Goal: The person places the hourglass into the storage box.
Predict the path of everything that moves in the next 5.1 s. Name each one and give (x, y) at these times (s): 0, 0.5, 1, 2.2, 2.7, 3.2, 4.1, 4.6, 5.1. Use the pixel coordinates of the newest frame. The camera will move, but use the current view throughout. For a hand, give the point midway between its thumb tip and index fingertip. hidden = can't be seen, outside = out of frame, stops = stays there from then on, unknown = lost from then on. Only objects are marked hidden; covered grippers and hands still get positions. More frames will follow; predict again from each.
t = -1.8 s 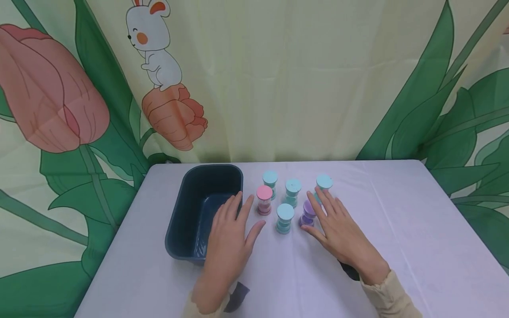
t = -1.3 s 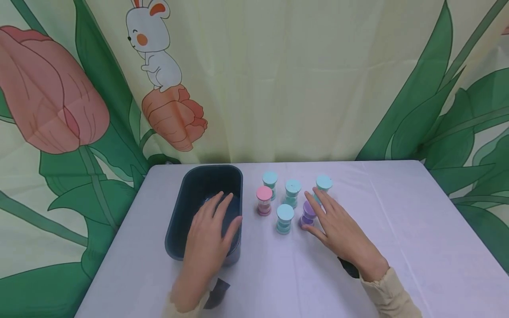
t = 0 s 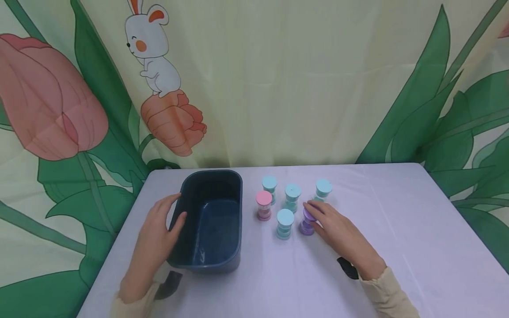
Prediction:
purple hourglass: (308, 221) (309, 220) (308, 220) (310, 218) (313, 212) (312, 206) (300, 190) (281, 181) (271, 176)
right hand: (311, 218) (312, 217) (311, 218) (312, 216) (315, 209) (315, 203) (303, 186) (283, 177) (272, 173)

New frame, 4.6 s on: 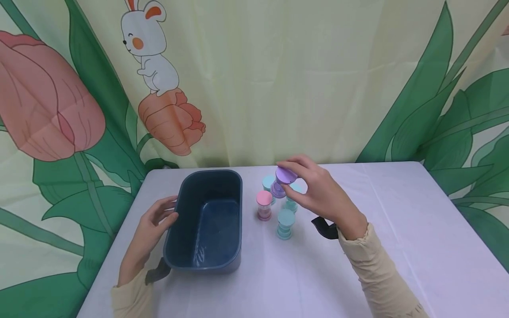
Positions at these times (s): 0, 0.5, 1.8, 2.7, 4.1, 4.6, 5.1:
purple hourglass: (282, 182) (273, 177) (237, 173) (215, 178) (207, 186) (204, 191) (206, 196)
right hand: (284, 178) (273, 174) (235, 170) (210, 174) (201, 181) (198, 185) (200, 189)

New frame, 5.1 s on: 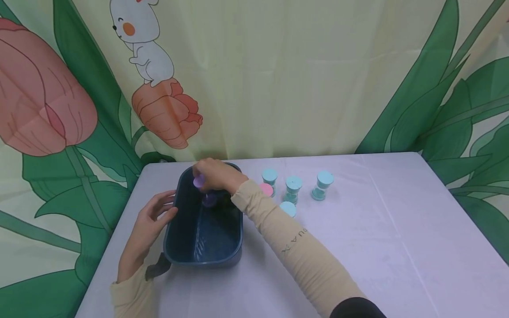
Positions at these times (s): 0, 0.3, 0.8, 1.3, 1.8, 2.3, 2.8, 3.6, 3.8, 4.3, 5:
right hand: (198, 184) (202, 186) (201, 190) (200, 191) (199, 187) (201, 182) (211, 183) (228, 189) (234, 190) (251, 193) (271, 198)

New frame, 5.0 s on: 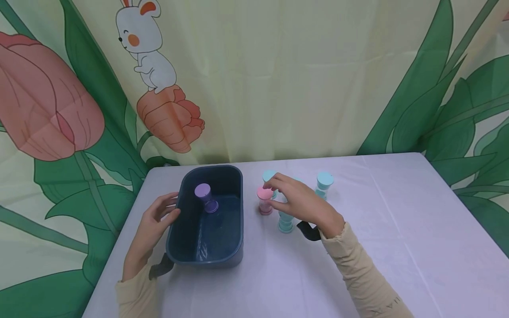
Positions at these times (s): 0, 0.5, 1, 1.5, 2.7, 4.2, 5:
teal hourglass: (285, 220) (285, 220) (285, 220) (289, 219) (286, 214) (265, 202) (247, 191)
right hand: (269, 199) (278, 204) (283, 211) (283, 216) (283, 207) (269, 190) (254, 179)

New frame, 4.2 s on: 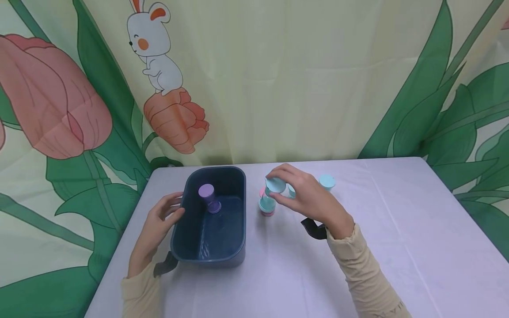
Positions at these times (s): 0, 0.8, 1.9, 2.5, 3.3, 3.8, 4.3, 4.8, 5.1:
teal hourglass: (271, 194) (256, 183) (237, 179) (232, 181) (229, 185) (229, 188) (229, 191) (229, 194) (229, 196)
right hand: (272, 190) (258, 179) (236, 174) (230, 175) (225, 180) (225, 183) (223, 187) (223, 190) (223, 192)

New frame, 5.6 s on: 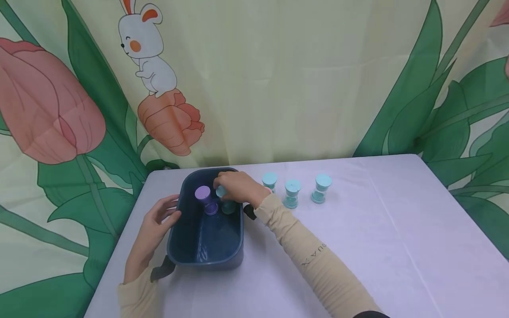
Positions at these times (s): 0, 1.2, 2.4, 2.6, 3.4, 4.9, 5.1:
right hand: (221, 196) (225, 192) (258, 187) (265, 187) (284, 186) (289, 190) (288, 188)

